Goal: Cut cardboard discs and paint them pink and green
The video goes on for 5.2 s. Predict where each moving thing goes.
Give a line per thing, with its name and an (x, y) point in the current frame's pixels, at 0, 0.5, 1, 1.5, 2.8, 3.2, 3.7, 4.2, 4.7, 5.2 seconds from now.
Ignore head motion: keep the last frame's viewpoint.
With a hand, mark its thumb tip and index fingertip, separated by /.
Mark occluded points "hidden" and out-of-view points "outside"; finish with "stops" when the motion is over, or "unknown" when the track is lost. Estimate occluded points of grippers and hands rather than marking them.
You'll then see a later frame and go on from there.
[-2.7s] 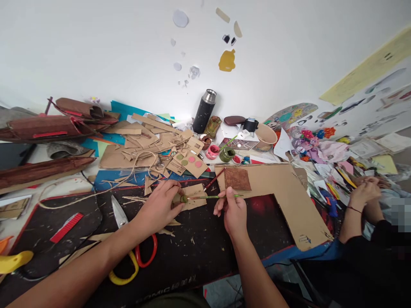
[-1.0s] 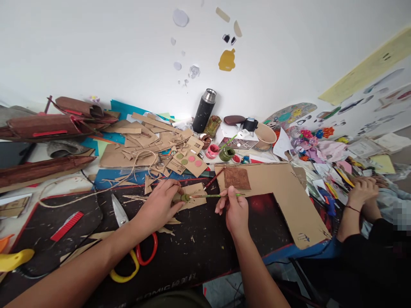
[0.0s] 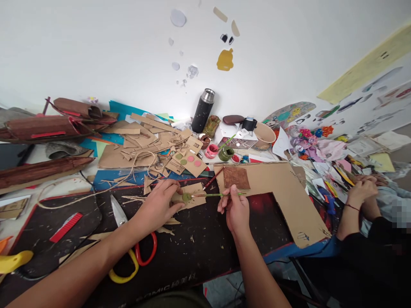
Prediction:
green-handled paintbrush: (216, 195) (216, 195) (215, 193) (215, 196) (224, 196) (224, 196) (226, 193) stops
green-painted cardboard disc: (186, 198) (184, 198) (184, 198) (184, 199) (187, 165) stops
left hand: (182, 202)/(181, 195) (182, 201)/(183, 195) (182, 202)/(183, 195) (182, 202)/(183, 195) (190, 168)/(189, 166) (188, 167)/(190, 163) (201, 194)/(199, 186) (194, 203)/(200, 190) (203, 196)/(205, 192) (203, 193)/(202, 192)
right hand: (234, 185)/(224, 194) (234, 185)/(224, 194) (233, 184)/(223, 194) (233, 185)/(223, 195) (241, 187)/(230, 194) (242, 187)/(230, 195) (247, 185)/(237, 193) (246, 186)/(235, 194) (247, 186)/(238, 193) (248, 186)/(239, 194)

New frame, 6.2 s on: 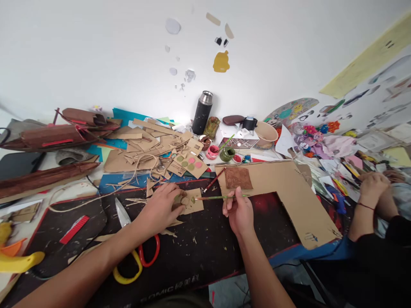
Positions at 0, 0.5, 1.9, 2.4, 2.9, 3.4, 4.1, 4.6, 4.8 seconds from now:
green-handled paintbrush: (221, 198) (219, 197) (220, 197) (217, 197) (212, 198) (215, 198) (213, 198) (219, 196) (219, 196)
left hand: (183, 204)/(184, 197) (185, 200)/(182, 201) (183, 194)/(182, 196) (183, 201)/(184, 197) stops
right hand: (238, 186)/(229, 196) (237, 185)/(227, 196) (238, 186)/(229, 196) (236, 185)/(227, 195) (227, 188)/(218, 198) (231, 189)/(222, 199) (227, 188)/(218, 198) (237, 187)/(227, 196) (238, 188)/(228, 197)

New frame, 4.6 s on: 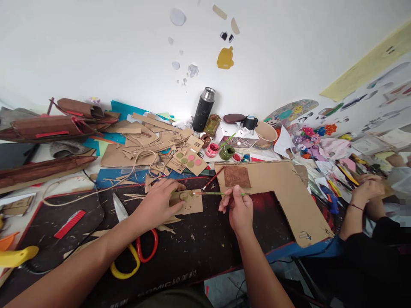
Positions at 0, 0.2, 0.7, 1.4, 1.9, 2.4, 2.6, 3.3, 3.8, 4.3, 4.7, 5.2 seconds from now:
right hand: (237, 185)/(227, 194) (238, 186)/(227, 195) (231, 187)/(221, 200) (229, 187)/(220, 198) (229, 187)/(220, 199) (236, 185)/(226, 196) stops

